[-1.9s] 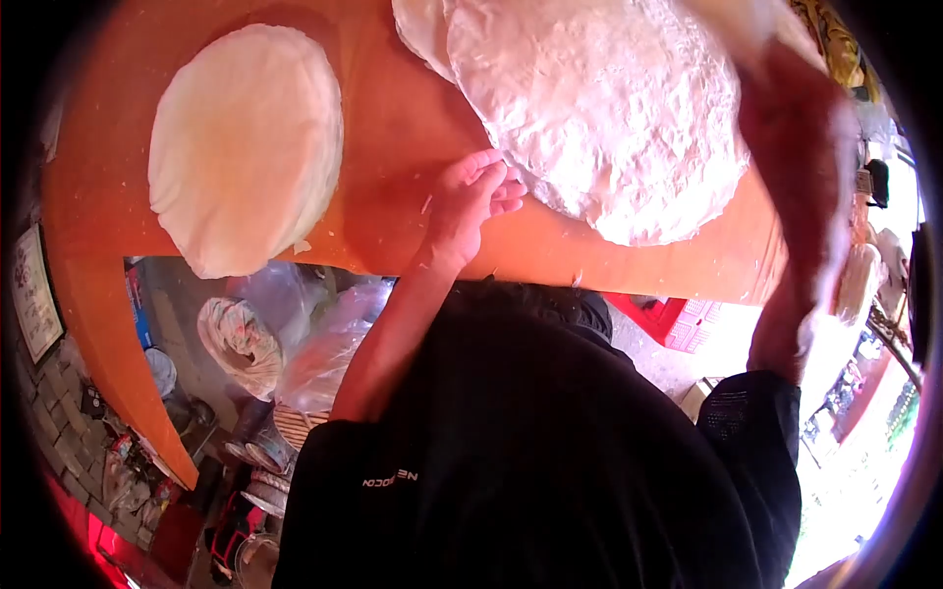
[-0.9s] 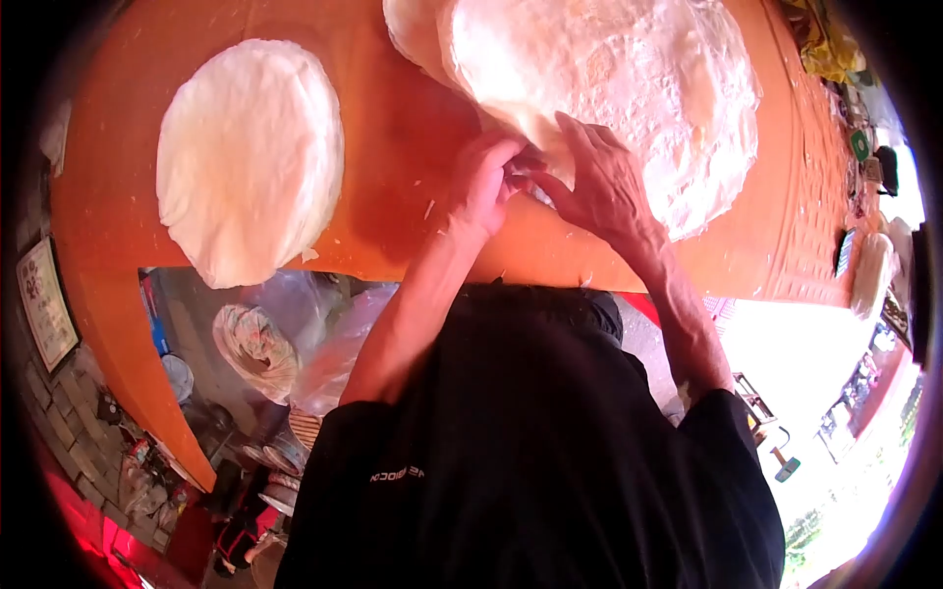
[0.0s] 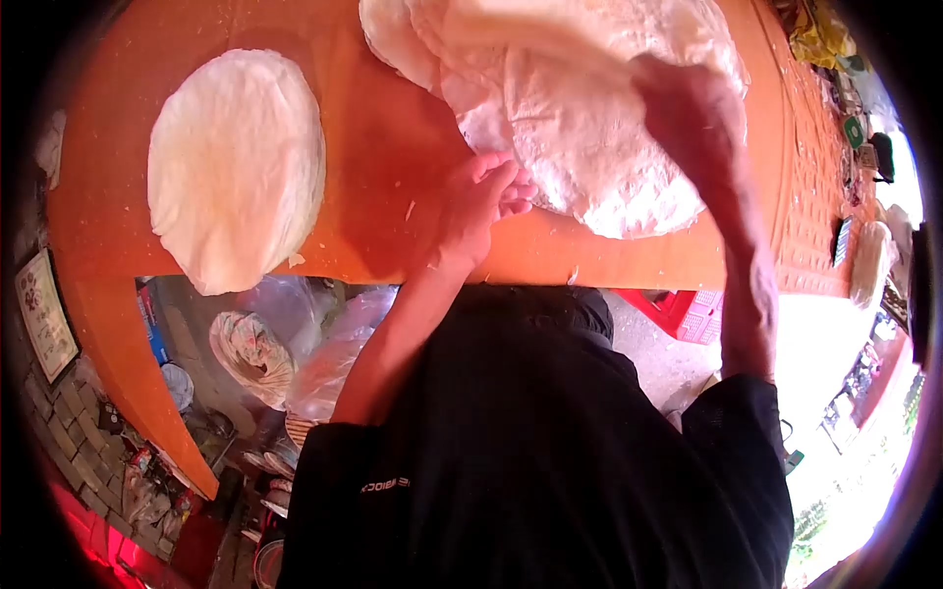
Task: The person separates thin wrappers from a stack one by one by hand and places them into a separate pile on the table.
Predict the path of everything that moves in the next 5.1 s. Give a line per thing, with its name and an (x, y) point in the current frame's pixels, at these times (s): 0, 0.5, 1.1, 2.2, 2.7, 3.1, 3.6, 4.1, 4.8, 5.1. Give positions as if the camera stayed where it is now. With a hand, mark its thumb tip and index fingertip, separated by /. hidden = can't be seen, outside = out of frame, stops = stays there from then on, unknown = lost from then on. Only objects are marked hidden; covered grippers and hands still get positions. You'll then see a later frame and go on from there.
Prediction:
bunch of thin round white wrappers: (582, 27) (621, 80) (639, 108) (418, 165) (488, 113) (475, 116) (321, 144) (227, 187) (229, 169) (231, 165)
left hand: (510, 168)/(511, 160) (547, 188)/(550, 193) (569, 183)/(568, 188) (389, 191)/(450, 160) (341, 171)/(351, 153) (375, 182)/(352, 158) (173, 223)/(167, 202) (176, 260)/(172, 254) (180, 252)/(181, 243) (165, 289)/(161, 286)
right hand: (655, 89)/(644, 82) (673, 181)/(656, 166) (631, 218)/(646, 164) (458, 381)/(469, 336) (593, 68)/(585, 57) (601, 61)/(596, 63) outside (265, 91)/(282, 73) (265, 89)/(282, 48) (525, 98)/(530, 46)

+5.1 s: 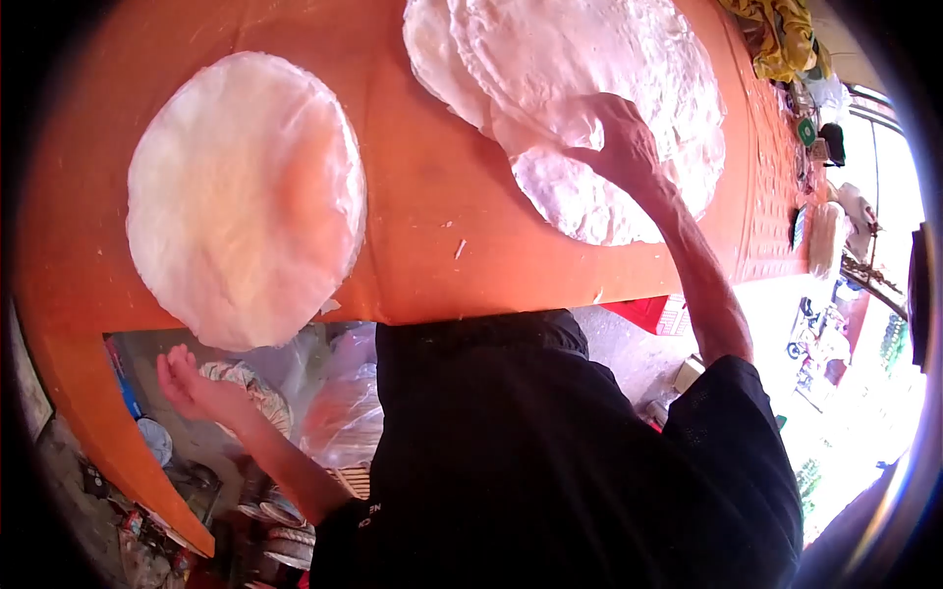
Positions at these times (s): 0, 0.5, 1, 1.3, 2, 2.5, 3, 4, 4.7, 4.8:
bunch of thin round white wrappers: (560, 56) (560, 56) (571, 50) (628, 27) (573, 112) (583, 127) (555, 119) (565, 115) (602, 87) (660, 80)
left hand: (177, 352)/(168, 347) (475, 251)/(464, 235) (508, 215)/(498, 202) (539, 192)/(530, 183) (549, 168)/(550, 164) (522, 173)/(521, 158) (507, 176)/(524, 168) (519, 150)/(556, 143) (549, 197)/(552, 200) (552, 193)/(555, 201)
right hand: (570, 142)/(579, 96) (555, 147)/(564, 102) (570, 126)/(567, 101) (705, 36)/(700, 39) (605, 202)/(612, 166) (750, 127)/(739, 108) (578, 188)/(578, 189) (601, 199)/(603, 186) (654, 134)/(658, 138) (720, 85)/(724, 94)

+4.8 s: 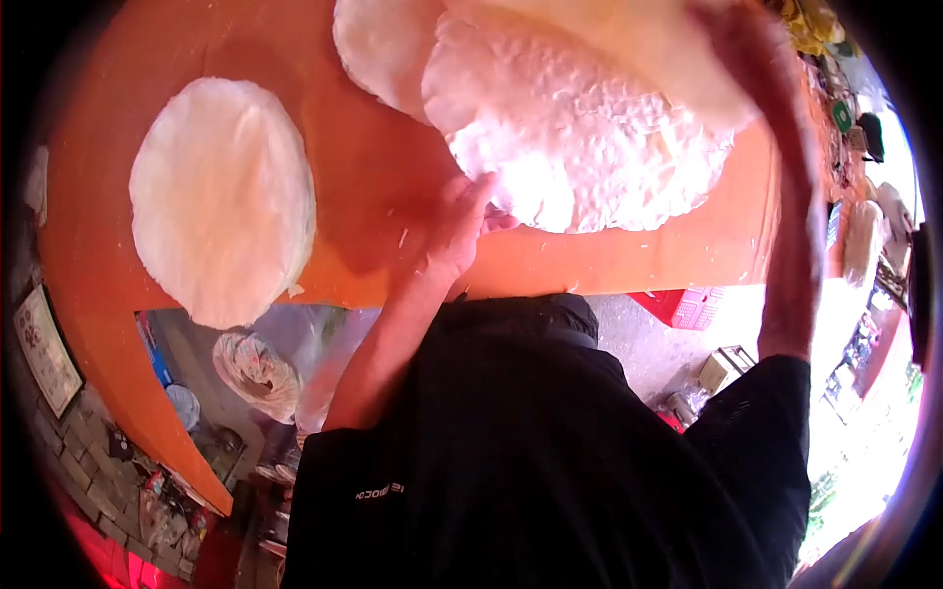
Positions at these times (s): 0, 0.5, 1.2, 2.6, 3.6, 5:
bunch of thin round white wrappers: (634, 37) (619, 9) outside outside (610, 22) (609, 23)
left hand: (491, 177)/(499, 185) (498, 181)/(509, 184) (519, 77)/(519, 75) (522, 36)/(528, 37) (577, 90)/(574, 82) (564, 78)/(559, 86)
right hand: (687, 28)/(699, 42) (670, 23)/(681, 23) (673, 6)/(676, 9) (619, 0)/(620, 1) (621, 79)/(616, 70) (614, 86)/(607, 70)

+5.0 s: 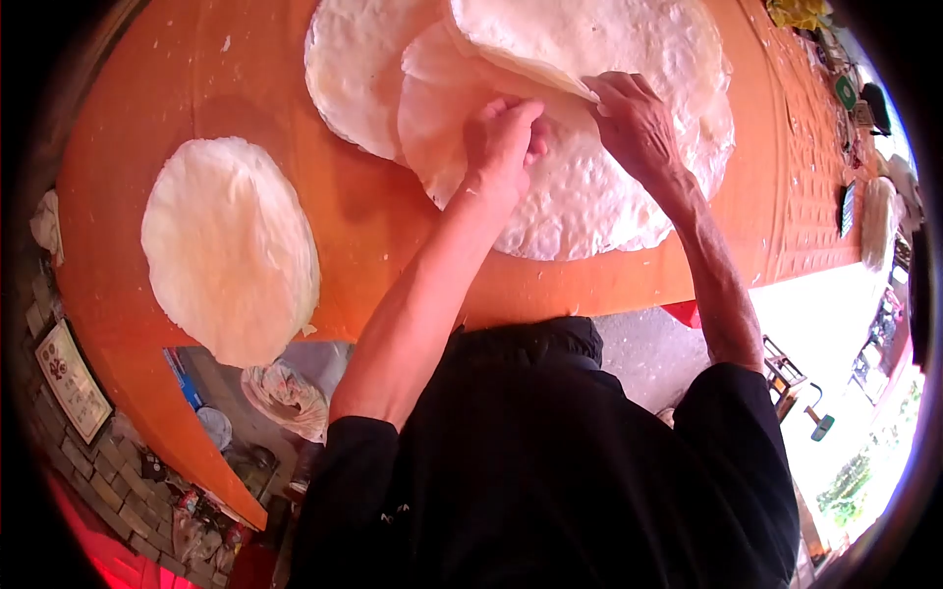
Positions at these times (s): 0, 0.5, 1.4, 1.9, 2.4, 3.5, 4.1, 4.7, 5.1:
bunch of thin round white wrappers: (582, 32) (713, 13) (523, 128) (704, 85) (737, 59) (585, 54) (633, 33) (542, 103) (535, 134)
left hand: (540, 102)/(537, 110) (511, 147)/(500, 132) (472, 216)/(495, 208) (455, 249)/(465, 235) (499, 213)/(502, 207) (554, 142)/(554, 141) (548, 168)/(549, 163) (512, 227)/(521, 233) (510, 215)/(531, 204)
right hand: (596, 101)/(587, 85) (735, 11)/(744, 22) (523, 249)/(527, 218) (720, 123)/(715, 104) outside (612, 120)/(597, 101) (674, 64)/(677, 55) (597, 201)/(594, 194) (568, 225)/(573, 200)

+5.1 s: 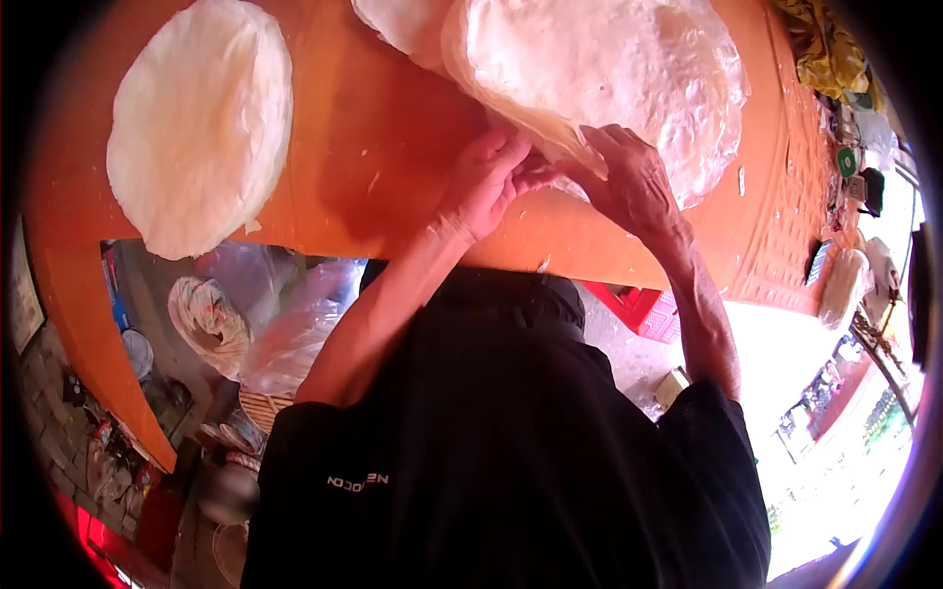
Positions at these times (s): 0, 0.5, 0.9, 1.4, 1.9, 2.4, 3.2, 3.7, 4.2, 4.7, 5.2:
bunch of thin round white wrappers: (567, 66) (570, 66) (575, 50) (750, 60) (856, 123) (503, 107) (576, 190) (451, 87) (323, 63) (183, 140) (143, 170)
left hand: (520, 133)/(541, 132) (526, 134)/(533, 116) (543, 133)/(548, 118) (481, 157)/(483, 137) (431, 192)/(433, 165) (424, 216)/(439, 196) (329, 141)/(369, 114) (329, 141)/(330, 123) (135, 133)/(144, 112) (129, 221)/(132, 208) (90, 233)/(94, 213)
right hand: (575, 161)/(585, 140) (566, 170)/(575, 130) (615, 123)/(621, 123) (826, 114)/(840, 89) unknown

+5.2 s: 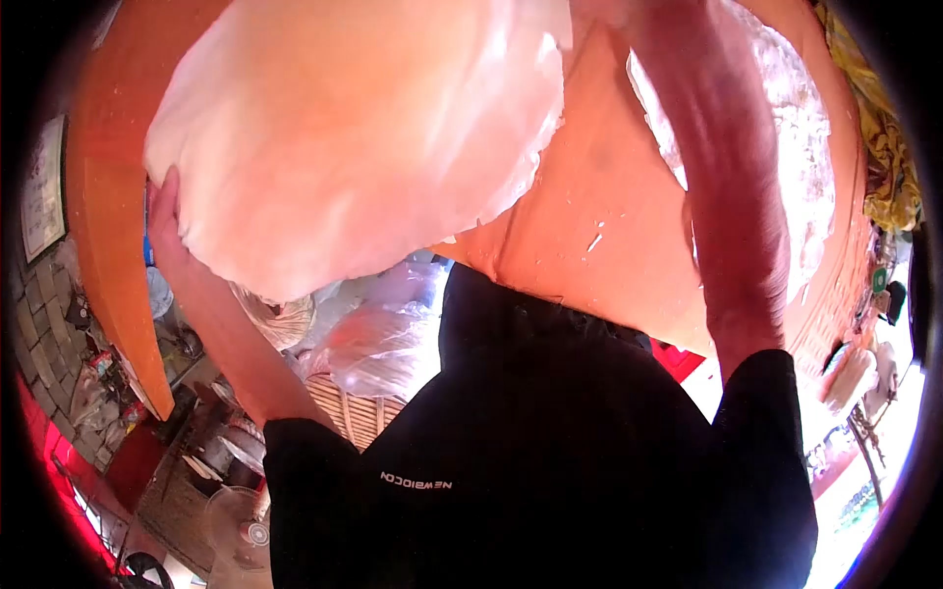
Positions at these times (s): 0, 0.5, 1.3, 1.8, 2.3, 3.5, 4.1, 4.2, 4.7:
bunch of thin round white wrappers: (361, 125) (387, 118) (393, 105) (393, 100) (391, 115) (412, 93) stops
thin round white wrapper: (803, 214) (803, 214) (803, 214) (803, 214) (803, 214) (803, 214) (799, 213) (823, 210) (794, 237)
left hand: (201, 169)/(207, 143) (257, 168)/(253, 152) (265, 161)/(261, 146) (261, 167)/(259, 149) (256, 164)/(250, 153) (410, 114)/(384, 63) (616, 191)/(613, 150) (688, 256)/(686, 230) (703, 218)/(701, 214)
right hand: outside (543, 61)/(560, 47) (493, 135)/(521, 115) (494, 118)/(490, 132) (558, 108)/(585, 91) (694, 250)/(734, 216) (787, 285)/(789, 278) (831, 291)/(833, 287) (748, 300)/(750, 290)

